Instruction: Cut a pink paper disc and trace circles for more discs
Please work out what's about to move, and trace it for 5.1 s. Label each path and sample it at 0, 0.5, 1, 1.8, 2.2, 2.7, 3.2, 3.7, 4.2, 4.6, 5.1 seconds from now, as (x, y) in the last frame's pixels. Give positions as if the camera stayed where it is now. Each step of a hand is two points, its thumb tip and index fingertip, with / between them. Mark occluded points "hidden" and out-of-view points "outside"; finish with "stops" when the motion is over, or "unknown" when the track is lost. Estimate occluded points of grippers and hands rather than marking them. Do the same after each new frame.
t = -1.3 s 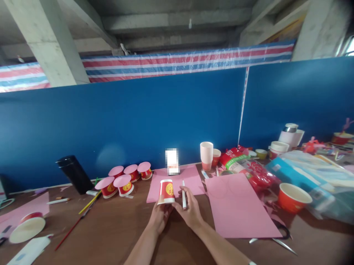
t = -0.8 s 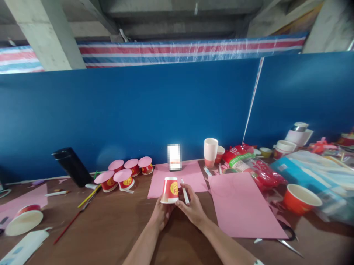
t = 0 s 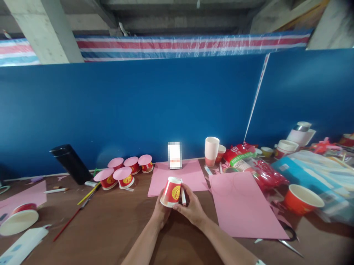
red paper cup with yellow emblem: (172, 192) (173, 191) (174, 192) (184, 184) (181, 185) (180, 184) (178, 185) (177, 185) stops
white glue pen: (183, 195) (184, 193) (184, 193) (192, 190) (190, 190) (189, 189) (190, 190) stops
left hand: (175, 196)/(174, 187) (177, 197)/(174, 186) (179, 200)/(174, 187) (168, 189)/(173, 190) (170, 191)/(177, 190) (170, 191)/(176, 188) (177, 199)/(179, 189) (178, 199)/(180, 189) (177, 200)/(179, 192) (179, 199)/(182, 191) (179, 199)/(180, 188)
right hand: (175, 207)/(180, 184) (175, 204)/(181, 182) (177, 202)/(182, 181) (184, 191)/(190, 178) (182, 193)/(186, 179) (183, 192)/(187, 177) (184, 191)/(187, 177) (183, 192)/(185, 178) stops

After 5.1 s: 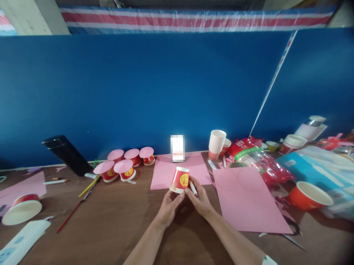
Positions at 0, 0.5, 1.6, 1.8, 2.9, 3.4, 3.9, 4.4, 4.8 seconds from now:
red paper cup with yellow emblem: (180, 180) (180, 179) (178, 177) (178, 178) (178, 177) (174, 176) (177, 176) (187, 182) (186, 183)
white glue pen: (193, 187) (193, 187) (193, 186) (193, 186) (193, 185) (192, 187) (196, 191) (204, 186) (199, 181)
left hand: (184, 194)/(185, 183) (184, 193)/(187, 186) (180, 190)/(181, 181) (179, 190)/(181, 184) (174, 187)/(179, 181) (169, 184)/(171, 181) (172, 184)/(174, 182) (174, 184)/(178, 181) (177, 186)/(179, 186)
right hand: (187, 189)/(188, 174) (187, 188)/(188, 174) (187, 191)/(189, 174) (187, 191)/(189, 175) (188, 190)/(190, 174) (188, 191)/(187, 177) (194, 190)/(188, 183) (200, 185)/(199, 174) (196, 181)/(196, 171)

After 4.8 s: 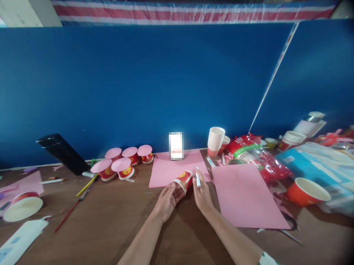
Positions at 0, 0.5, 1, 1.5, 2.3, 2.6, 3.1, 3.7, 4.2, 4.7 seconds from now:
red paper cup with yellow emblem: (184, 180) (183, 181) (173, 175) stops
white glue pen: (198, 179) (198, 182) (194, 191) (191, 192) stops
left hand: (175, 183)/(177, 183) (175, 184)/(181, 183) (167, 181)/(168, 178) (167, 182)/(168, 178) (167, 182)/(168, 180) stops
right hand: (195, 178)/(194, 168) (194, 182)/(193, 171) (193, 189)/(186, 186) (187, 192)/(184, 191) stops

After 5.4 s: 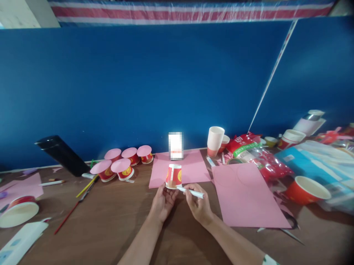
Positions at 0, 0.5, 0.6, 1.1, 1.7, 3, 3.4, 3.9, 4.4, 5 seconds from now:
right hand: (188, 191)/(185, 191) (189, 191)/(186, 192) (189, 191)/(186, 192) (190, 190)/(187, 192) (190, 189)/(187, 192) (192, 187)/(190, 190) stops

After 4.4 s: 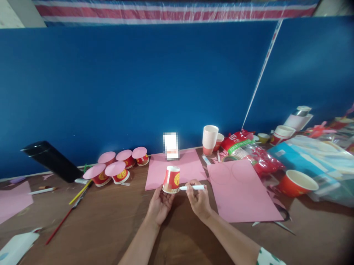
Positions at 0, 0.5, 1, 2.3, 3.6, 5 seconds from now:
red paper cup with yellow emblem: (171, 180) (171, 180) hidden (181, 177) (176, 177) (178, 177)
white glue pen: (192, 188) (191, 187) (193, 183) (195, 180) (195, 181) (192, 181)
right hand: (189, 185)/(187, 190) (187, 185)/(186, 191) (187, 182)/(187, 172) (186, 180)/(192, 168) (184, 183)/(192, 170) (186, 184)/(187, 172)

